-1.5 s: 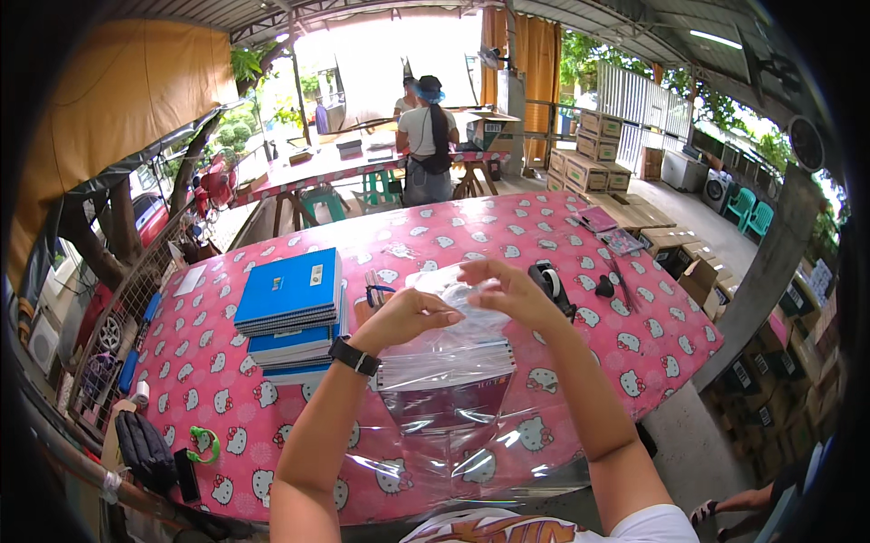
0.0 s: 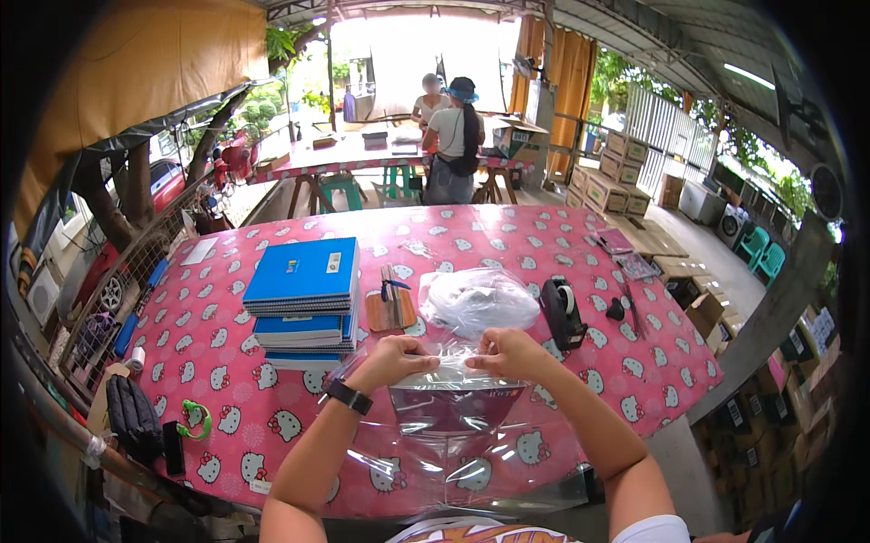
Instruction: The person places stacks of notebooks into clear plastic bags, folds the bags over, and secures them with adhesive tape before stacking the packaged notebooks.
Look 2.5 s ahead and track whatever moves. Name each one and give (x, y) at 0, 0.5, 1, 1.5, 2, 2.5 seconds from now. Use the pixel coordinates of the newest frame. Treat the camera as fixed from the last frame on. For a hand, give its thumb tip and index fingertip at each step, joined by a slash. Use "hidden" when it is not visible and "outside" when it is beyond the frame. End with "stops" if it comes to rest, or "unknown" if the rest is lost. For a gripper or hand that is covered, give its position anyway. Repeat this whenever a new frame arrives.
clear plastic bag: (449, 400) (456, 401) (447, 409) (453, 410) (464, 402) (479, 394)
left hand: (440, 364)/(428, 362) (438, 355)/(425, 358) (428, 355)/(417, 360) (432, 351)/(420, 361) (481, 410)/(463, 359) (472, 416)/(465, 355)
right hand: (468, 361)/(487, 360) (659, 285)/(654, 276) (625, 352)/(617, 327) (459, 406)/(458, 353) (487, 404)/(479, 341) (579, 319)/(579, 326)

